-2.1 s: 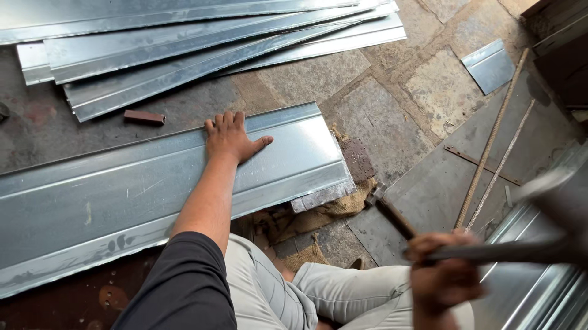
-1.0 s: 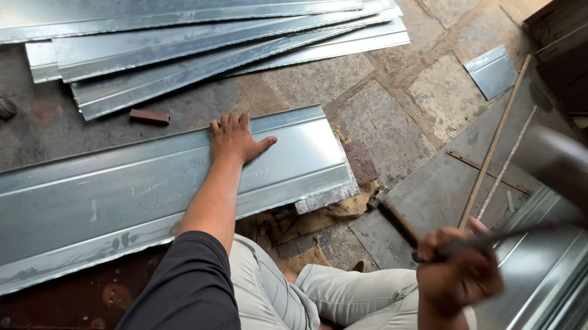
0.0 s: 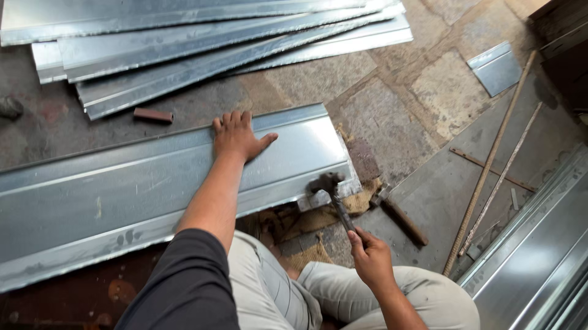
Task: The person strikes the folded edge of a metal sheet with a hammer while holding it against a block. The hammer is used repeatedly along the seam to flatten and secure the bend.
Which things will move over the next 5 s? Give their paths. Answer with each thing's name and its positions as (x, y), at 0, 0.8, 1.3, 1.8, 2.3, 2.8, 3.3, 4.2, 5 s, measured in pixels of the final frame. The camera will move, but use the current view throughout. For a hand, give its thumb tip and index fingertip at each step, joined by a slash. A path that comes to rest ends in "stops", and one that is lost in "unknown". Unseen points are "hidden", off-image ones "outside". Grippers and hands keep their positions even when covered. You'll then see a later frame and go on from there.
ball-peen hammer with dark handle: (339, 208) (459, 221) (525, 286) (400, 177) (372, 192) (369, 201) (470, 245) (436, 168) (528, 252)
long galvanized metal sheet with folded edge: (170, 194) (184, 182) (199, 175) (198, 173) (198, 181) (199, 177) (201, 178) (194, 184) (194, 181)
left hand: (276, 138)/(247, 118) (208, 123)/(187, 134) (232, 115)/(209, 124) (233, 114)/(206, 125) (236, 116)/(210, 130) stops
right hand: (350, 235)/(348, 237) (438, 237)/(425, 228) (564, 274)/(543, 273) (396, 202)/(401, 190) (370, 213)/(373, 198) (370, 212)/(372, 201) (402, 224)/(409, 209) (418, 200)/(430, 185) (439, 240)/(450, 223)

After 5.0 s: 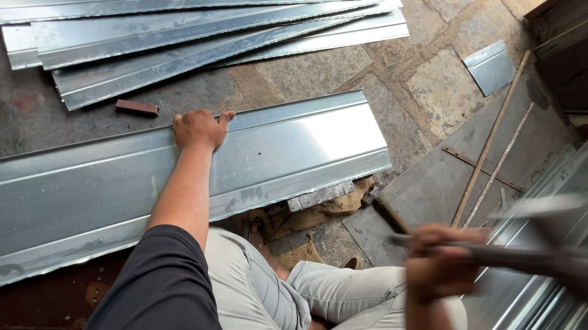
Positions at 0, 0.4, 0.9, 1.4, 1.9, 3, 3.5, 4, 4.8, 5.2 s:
ball-peen hammer with dark handle: (524, 255) (467, 184) (383, 182) (364, 194) (347, 211) (390, 215) (530, 268) (530, 259) (367, 213) (528, 267)
long galvanized metal sheet with folded edge: (188, 176) (188, 176) (189, 179) (197, 175) (200, 174) (204, 175) (205, 173) (207, 174) (209, 171) (212, 173)
left hand: (234, 111)/(207, 125) (235, 113)/(209, 126) (238, 111)/(211, 124) (252, 108)/(225, 120) (254, 107)/(228, 121) (261, 105)/(236, 121) (263, 104)/(239, 120) (267, 104)/(244, 122) (272, 101)/(251, 118) (275, 101)/(254, 116)
right hand: (436, 241)/(448, 224) (429, 218)/(445, 202) (381, 212)/(391, 197) (363, 220)/(370, 204) (359, 228)/(363, 210) (350, 231)/(356, 216) (406, 240)/(421, 221) (455, 254)/(474, 240) (370, 234)/(374, 215) (466, 255)/(476, 238)

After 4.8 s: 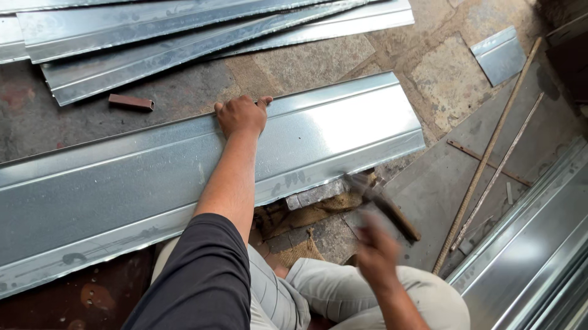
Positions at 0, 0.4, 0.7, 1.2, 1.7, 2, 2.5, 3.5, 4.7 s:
ball-peen hammer with dark handle: (367, 209) (525, 261) (369, 183) (345, 198) (344, 210) (502, 185) (328, 206) (363, 191) (347, 198)
left hand: (271, 98)/(250, 115) (274, 97)/(253, 113) (273, 97)/(252, 113) (277, 95)/(255, 109) (280, 93)/(259, 108) (279, 94)/(259, 108) (278, 96)/(256, 109) (213, 108)/(190, 116) (217, 110)/(197, 120)
right hand: (369, 229)/(373, 210) (465, 249)/(474, 232) (370, 213)/(377, 197) (348, 226)/(352, 210) (345, 236)/(350, 218) (454, 228)/(466, 211) (332, 231)/(336, 213) (362, 210)/(372, 194) (347, 218)/(355, 206)

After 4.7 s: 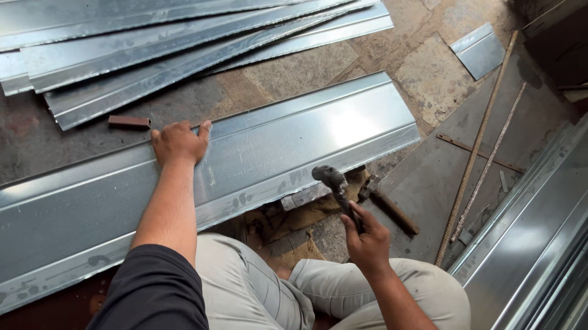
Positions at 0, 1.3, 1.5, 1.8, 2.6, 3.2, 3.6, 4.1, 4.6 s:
ball-peen hammer with dark handle: (342, 199) (348, 195) (350, 194) (396, 176) (425, 164) (532, 184) (361, 176) (350, 195) (394, 207)
long galvanized metal sheet with folded edge: (207, 180) (204, 184) (207, 184) (219, 176) (220, 176) (224, 173) stops
left hand: (209, 122)/(191, 133) (191, 134)/(170, 135) (171, 139)/(147, 143) (197, 123)/(176, 134) (204, 122)/(184, 137) (207, 122)/(185, 134) (207, 120)/(188, 134) stops
right hand: (343, 218)/(350, 205) (349, 212)/(354, 203) (351, 211)/(357, 201) (391, 207)/(405, 184) (411, 194)/(424, 177) (472, 203)/(488, 186) (364, 208)/(374, 187) (368, 208)/(376, 194) (381, 218)/(390, 203)

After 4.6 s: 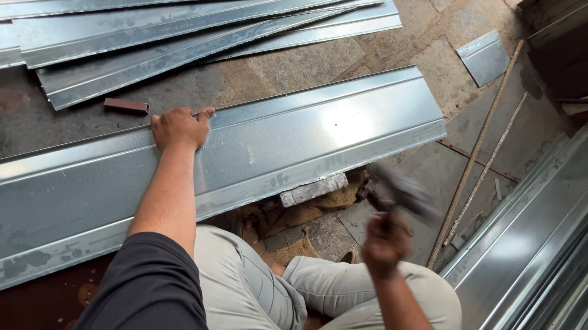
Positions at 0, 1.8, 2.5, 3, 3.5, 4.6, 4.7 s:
ball-peen hammer with dark handle: (395, 206) (352, 195) (356, 187) (341, 197) (404, 215) (401, 201) (346, 197)
left hand: (212, 110)/(191, 125) (223, 106)/(200, 119) (225, 107)/(202, 121) (227, 105)/(204, 118) stops
right hand: (381, 216)/(392, 202) (367, 215)/(376, 198) (356, 213)/(361, 199) (359, 219)/(364, 205) (381, 235)/(389, 215) (391, 224)/(391, 209) (359, 214)/(363, 204)

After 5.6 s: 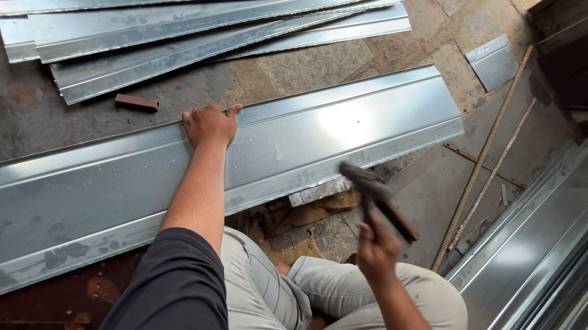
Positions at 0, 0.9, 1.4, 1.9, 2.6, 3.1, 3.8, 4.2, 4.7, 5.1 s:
ball-peen hammer with dark handle: (367, 202) (424, 187) (373, 181) (342, 195) (357, 182) (341, 191) (369, 181) (336, 201) (363, 212) (448, 220)
long galvanized metal sheet with folded edge: (242, 161) (243, 161) (240, 162) (242, 158) (246, 158) (249, 156) (253, 157) (264, 153) (262, 151) (257, 148)
left hand: (240, 104)/(215, 118) (241, 105)/(219, 118) (241, 104)/(218, 118) (241, 104)/(219, 117) (247, 102)/(227, 118) (251, 100)/(228, 114) (253, 99)/(233, 113) (258, 100)/(237, 112) (257, 99)/(235, 113) (256, 96)/(233, 109)
right hand: (366, 225)/(369, 211) (404, 227)/(410, 205) (378, 216)/(377, 201) (350, 221)/(354, 208) (365, 214)/(366, 198) (347, 220)/(349, 208) (370, 217)/(373, 199) (347, 225)/(349, 212) (359, 235)/(363, 216) (415, 251)/(417, 225)

